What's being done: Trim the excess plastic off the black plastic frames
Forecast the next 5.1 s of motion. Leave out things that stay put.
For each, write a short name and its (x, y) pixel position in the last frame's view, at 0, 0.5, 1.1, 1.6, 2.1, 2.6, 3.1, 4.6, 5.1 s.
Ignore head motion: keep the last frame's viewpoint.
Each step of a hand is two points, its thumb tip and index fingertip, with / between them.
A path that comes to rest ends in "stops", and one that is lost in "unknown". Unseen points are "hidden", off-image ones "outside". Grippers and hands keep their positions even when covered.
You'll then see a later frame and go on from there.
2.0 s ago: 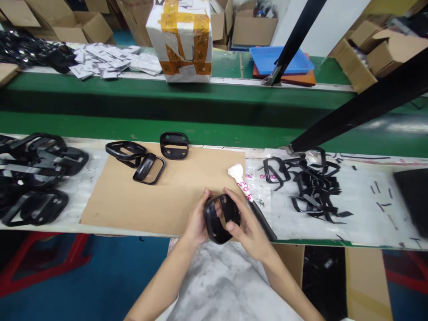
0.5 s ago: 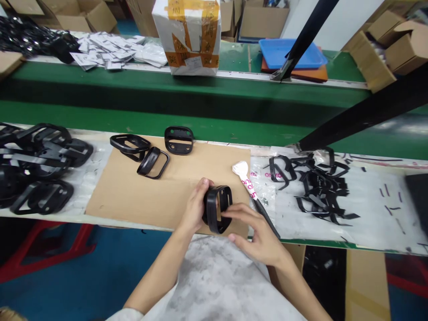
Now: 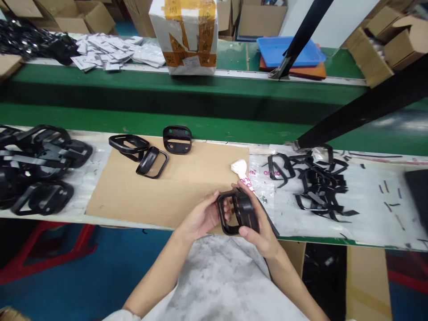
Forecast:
black plastic frame with handle: (239, 212) (241, 214) (237, 210) (238, 214) (243, 205) (238, 204) (236, 196) (213, 167) (220, 168)
hammer wrapped in white tape: (247, 185) (247, 185) (247, 185) (247, 185) (247, 185) (247, 185) (247, 185) (253, 194) (237, 193)
left hand: (221, 189)/(225, 201) (220, 195)/(225, 208) (225, 199)/(226, 197) (219, 197)/(220, 209) (223, 208)/(230, 214) (218, 208)/(221, 212) (208, 180)/(220, 196) (208, 159)/(199, 168) (213, 164)/(206, 174)
right hand: (241, 228)/(240, 184) (241, 229)/(238, 184) (230, 224)/(240, 183) (238, 234)/(236, 185) (246, 221)/(243, 177) (244, 214)/(236, 174) (229, 213)/(237, 169) (254, 198)/(250, 191) (243, 200)/(238, 189)

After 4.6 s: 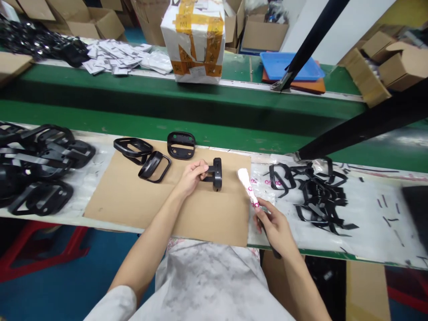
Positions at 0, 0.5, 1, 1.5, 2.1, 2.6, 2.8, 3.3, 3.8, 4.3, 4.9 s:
black plastic frame with handle: (215, 175) (222, 175) (221, 175) (220, 176) (213, 175) (223, 189) (231, 193) (229, 194) (218, 179) (212, 177) (213, 179)
hammer wrapped in white tape: (255, 203) (239, 202) (258, 198) (236, 203) (248, 193) (244, 193) (260, 191) (252, 188) (240, 206) (231, 205) (244, 199)
left hand: (211, 167)/(202, 175) (215, 171)/(208, 181) (215, 171)/(208, 180) (213, 171)/(207, 180) (200, 160)/(200, 176) unknown
right hand: (255, 207)/(250, 199) (244, 209)/(238, 197) (255, 210)/(251, 200) (242, 213)/(239, 204) (248, 208)/(248, 197) (231, 214)/(236, 208) (240, 209)/(242, 211) (238, 204)/(238, 202) (245, 219)/(238, 217) (236, 215)/(229, 207) (246, 214)/(238, 207)

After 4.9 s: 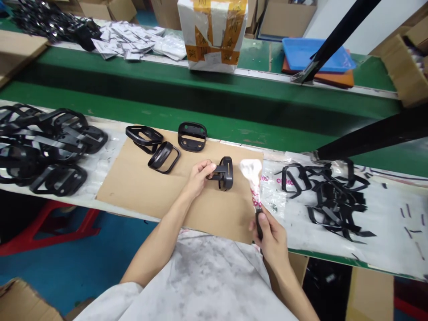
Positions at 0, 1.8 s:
black plastic frame with handle: (224, 173) (214, 198)
left hand: (215, 163)/(208, 174) (195, 166)/(210, 194)

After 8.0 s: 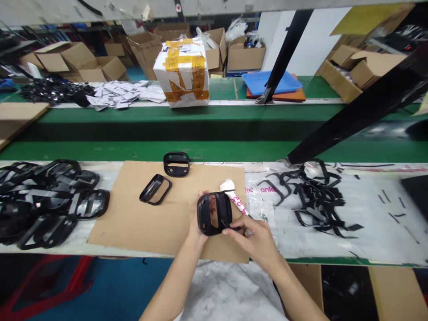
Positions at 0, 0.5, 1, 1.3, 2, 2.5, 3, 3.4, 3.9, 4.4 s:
black plastic slotted frame: (214, 213) (217, 218) (215, 218) (215, 218) (230, 227) (230, 237) (247, 236) (245, 229) (246, 224) (249, 221)
black plastic U-shaped handle: (222, 212) (211, 219) (208, 219) (208, 219) (215, 222) (218, 229) (229, 237) (227, 230) (228, 225) (232, 220)
left hand: (203, 190)/(209, 194) (208, 196)/(212, 199) (206, 198)/(209, 204) (205, 198)/(207, 202) (213, 201)/(214, 203) (214, 206)/(219, 210) (222, 214)/(225, 227) (215, 214)/(223, 226) (219, 222)/(226, 232) (223, 214)/(227, 226)
right hand: (224, 231)/(232, 231) (217, 239)/(214, 237) (224, 238)/(215, 233) (228, 239)/(217, 235) (246, 232)/(241, 203) (228, 255)/(232, 200) (248, 246)/(229, 207) (248, 235)/(228, 198) (248, 223)/(229, 192) unknown

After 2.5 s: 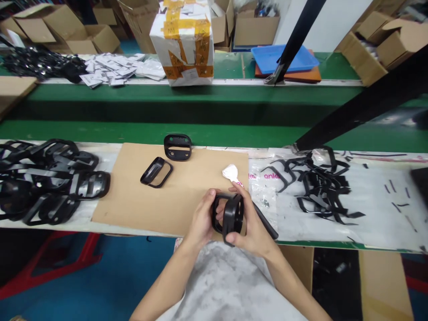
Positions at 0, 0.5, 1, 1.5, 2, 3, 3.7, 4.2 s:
black plastic slotted frame: (233, 219) (249, 219) (248, 212) (250, 208) (253, 205) (230, 208) (224, 194) (220, 184)
black plastic U-shaped handle: (220, 212) (231, 220) (229, 213) (231, 208) (235, 204) (218, 193) (214, 188) (212, 184)
left hand: (217, 189)/(222, 194) (224, 198)/(227, 210) (217, 197)/(225, 209) (222, 205)/(228, 215) (226, 197)/(230, 209) (227, 204)/(226, 200) unknown
right hand: (231, 236)/(235, 184) (252, 228)/(232, 191) (252, 218)/(231, 182) (252, 206)/(233, 176) unknown

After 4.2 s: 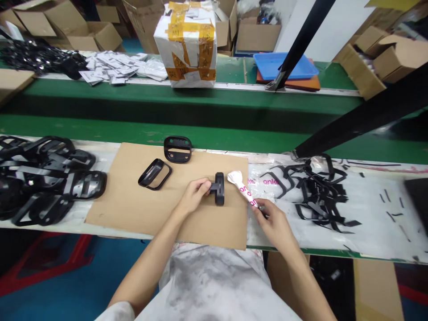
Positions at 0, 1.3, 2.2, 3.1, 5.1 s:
black plastic slotted frame: (219, 188) (217, 182) (219, 173) (219, 172) hidden
black plastic U-shaped handle: (211, 188) (207, 177) (209, 171) (209, 171) hidden
hammer wrapped in white tape: (249, 197) (236, 208) (233, 201) (245, 195) (256, 193)
left hand: (211, 180)/(205, 194) (204, 179)/(200, 180) (204, 173)/(200, 180) (205, 174)/(202, 176) unknown
right hand: (253, 206)/(251, 204) (241, 215)/(235, 207) (238, 210)/(234, 201) (245, 214)/(243, 199) (245, 214)/(254, 201)

